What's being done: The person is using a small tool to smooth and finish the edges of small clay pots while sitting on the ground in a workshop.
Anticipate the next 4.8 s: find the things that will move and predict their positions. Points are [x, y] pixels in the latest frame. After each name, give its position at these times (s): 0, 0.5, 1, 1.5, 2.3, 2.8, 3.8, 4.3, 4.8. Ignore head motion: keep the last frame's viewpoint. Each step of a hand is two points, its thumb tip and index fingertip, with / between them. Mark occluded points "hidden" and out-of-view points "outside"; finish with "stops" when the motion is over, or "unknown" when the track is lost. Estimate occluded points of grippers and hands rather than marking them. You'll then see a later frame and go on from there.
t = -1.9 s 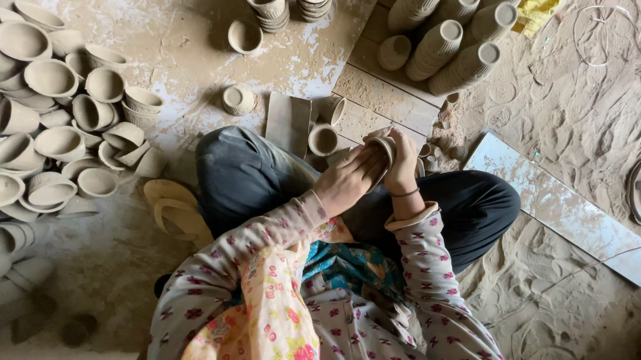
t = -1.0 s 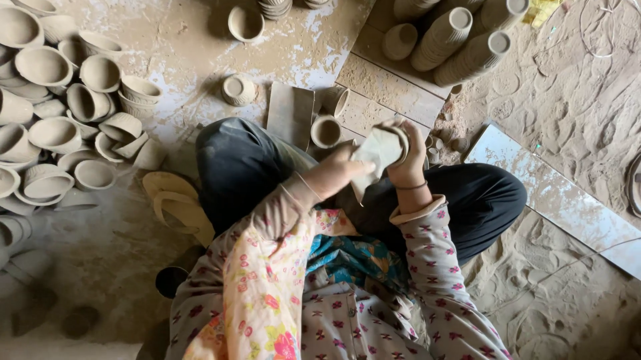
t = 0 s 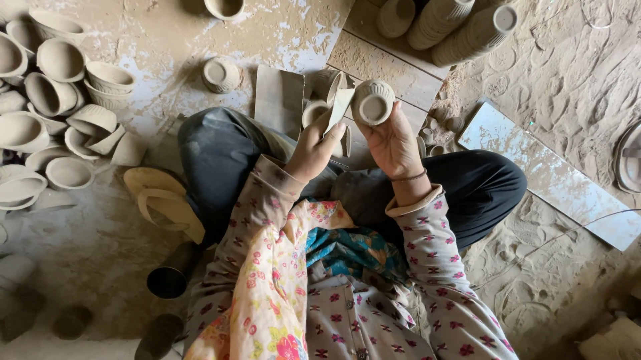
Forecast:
small ribbed clay cup: [373, 102] [359, 111] [359, 116] [371, 119] [361, 113] [358, 109] [371, 115] stops
small piece of sandpaper: [339, 108] [340, 97] [349, 92] [359, 106] [353, 96] [336, 99] [360, 97] [350, 100] [356, 96]
left hand: [340, 123]/[347, 113] [337, 115]/[342, 91] [349, 117]/[356, 90] [357, 129]/[366, 104] [350, 118]/[350, 92] [333, 110]/[341, 103] [359, 123]/[368, 93] [349, 117]/[352, 88] [350, 118]/[355, 87]
right hand: [399, 103]/[378, 91] [364, 129]/[362, 114] [355, 136]/[354, 121] [362, 135]/[365, 135] [363, 128]/[361, 116] [364, 134]/[365, 114] [378, 121]/[376, 127] [379, 116]/[369, 104] [364, 127]/[367, 110]

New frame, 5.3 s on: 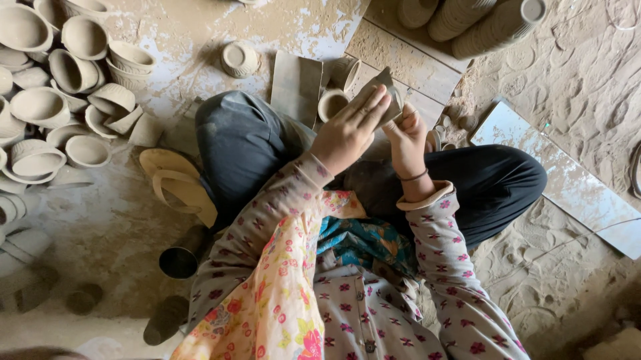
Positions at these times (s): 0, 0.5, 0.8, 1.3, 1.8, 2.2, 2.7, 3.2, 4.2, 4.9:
small ribbed clay cup: [391, 104] [384, 101] [377, 97] [382, 102] [387, 101] [388, 103] [380, 100] [387, 107] [362, 100] [368, 109]
small piece of sandpaper: [380, 95] [367, 91] [353, 89] [372, 83] [372, 95] [374, 90] [364, 88] [375, 96] [346, 85] [361, 92]
left hand: [371, 119]/[381, 89] [361, 111]/[365, 78] [354, 105]/[351, 99] [360, 109]/[374, 75] [364, 115]/[378, 88] [367, 113]/[376, 81] [356, 110]/[364, 75] [377, 121]/[375, 90] [340, 93]/[350, 95] [361, 101]/[356, 93]
right hand: [384, 117]/[387, 99] [388, 111]/[387, 96] [370, 120]/[376, 92] [376, 117]/[378, 100] [383, 115]/[382, 109] [390, 109]/[386, 100] [372, 120]/[378, 100] [377, 125]/[378, 104] [358, 125]/[373, 93] [369, 121]/[372, 121]

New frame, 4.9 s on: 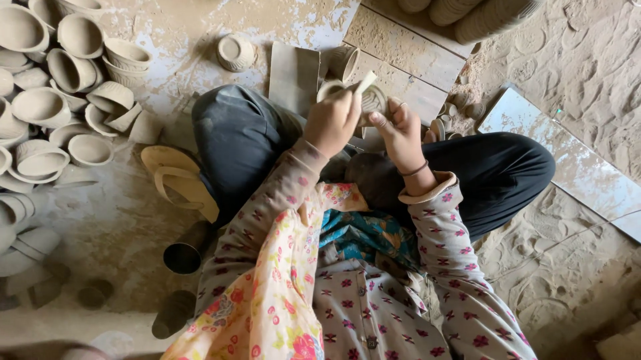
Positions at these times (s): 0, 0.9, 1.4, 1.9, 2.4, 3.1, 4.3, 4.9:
small ribbed clay cup: [371, 102] [381, 95] [382, 96] [379, 97] [381, 90] [372, 92] hidden hidden
small piece of sandpaper: [363, 85] [372, 71] [364, 75] [360, 81] [363, 70] [361, 74] [363, 90] [360, 74]
left hand: [362, 94]/[357, 86] [365, 98]/[373, 72] [360, 101]/[363, 72] [357, 97]/[357, 87] [358, 96]/[361, 67] [358, 92]/[363, 70] [378, 92]/[365, 62] [374, 84]/[355, 48]
right hand: [372, 115]/[375, 114] [372, 115]/[377, 98] [375, 116]/[379, 104] [387, 106]/[385, 95] [379, 107]/[381, 79] [369, 118]/[371, 109] [351, 119]/[347, 111] [351, 112]/[349, 104]

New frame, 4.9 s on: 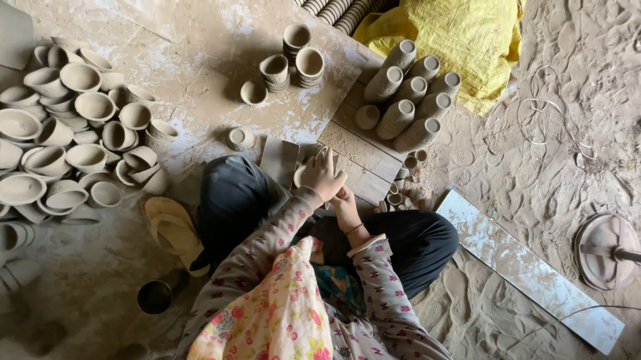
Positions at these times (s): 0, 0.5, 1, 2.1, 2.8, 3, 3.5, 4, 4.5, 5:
small piece of sandpaper: [332, 165] [326, 166] [328, 173] [329, 153] [337, 159] [328, 146] [336, 160] [331, 143] [334, 154] [333, 143]
left hand: [342, 172]/[327, 148] [335, 165]/[325, 150] [334, 158]/[331, 142] [339, 150]/[328, 134] [344, 169]/[337, 135] [334, 152]/[321, 125] [344, 169]/[341, 135] [336, 150]/[324, 123] [327, 155]/[328, 142] [336, 153]/[328, 128]

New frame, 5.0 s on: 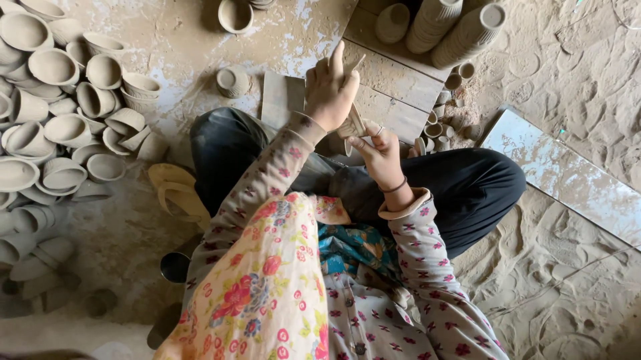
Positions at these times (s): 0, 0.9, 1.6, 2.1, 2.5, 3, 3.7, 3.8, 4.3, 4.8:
small ribbed clay cup: [351, 122] [348, 119] [350, 119] [353, 117] [353, 125] [369, 116] [385, 114] [388, 117] [409, 121] [382, 110]
small piece of sandpaper: [353, 66] [351, 67] [350, 67] [357, 76] [356, 68] [339, 89] [349, 93] [364, 110] [390, 119] [359, 109]
left hand: [357, 80]/[344, 44] [349, 81]/[341, 55] [353, 75]/[355, 50] [353, 89]/[351, 66] [359, 80]/[352, 45] [325, 79]/[328, 64] [336, 117]/[342, 77] [350, 126]/[356, 88] [394, 142]/[401, 116] [362, 117]/[368, 92]
right hand: [349, 141]/[348, 124] [348, 141]/[347, 128] [351, 144]/[354, 125] [354, 134]/[351, 125] [354, 140]/[352, 126] [385, 128]/[375, 104] [410, 112]/[389, 99] [415, 107]/[386, 101] [414, 122]/[397, 111] [403, 114]/[379, 99]

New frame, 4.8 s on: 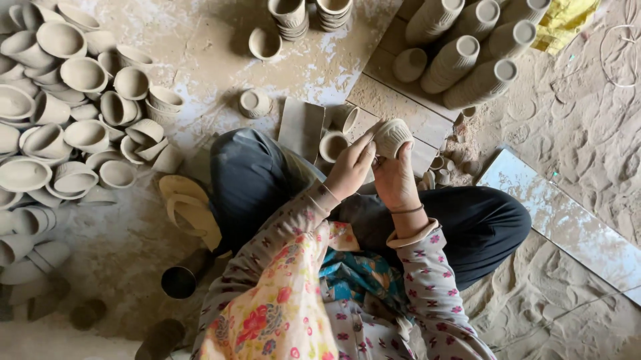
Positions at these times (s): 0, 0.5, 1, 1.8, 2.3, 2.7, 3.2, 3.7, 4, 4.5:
small ribbed clay cup: [392, 138] [388, 147] [398, 145] [387, 140] [389, 143] [390, 144] [393, 144] [378, 141] stops
small piece of sandpaper: [372, 136] [368, 122] [382, 137] [373, 118] [369, 132] [366, 128] [372, 134] [354, 122] [366, 132] [354, 134]
left hand: [374, 143]/[381, 120] [377, 154]/[386, 127] [382, 160]/[393, 136] [370, 146]/[377, 120] [365, 157]/[380, 132] [369, 157]/[381, 133] [373, 155]/[387, 134] [354, 147]/[368, 124] [366, 155]/[379, 132] [363, 155]/[375, 131]
right hand: [412, 144]/[388, 127] [402, 150]/[393, 132] [401, 151]/[394, 135] [394, 153]/[386, 134] [394, 155]/[390, 135] [393, 154]/[390, 140] [401, 157]/[394, 149] [377, 161]/[379, 149] stops

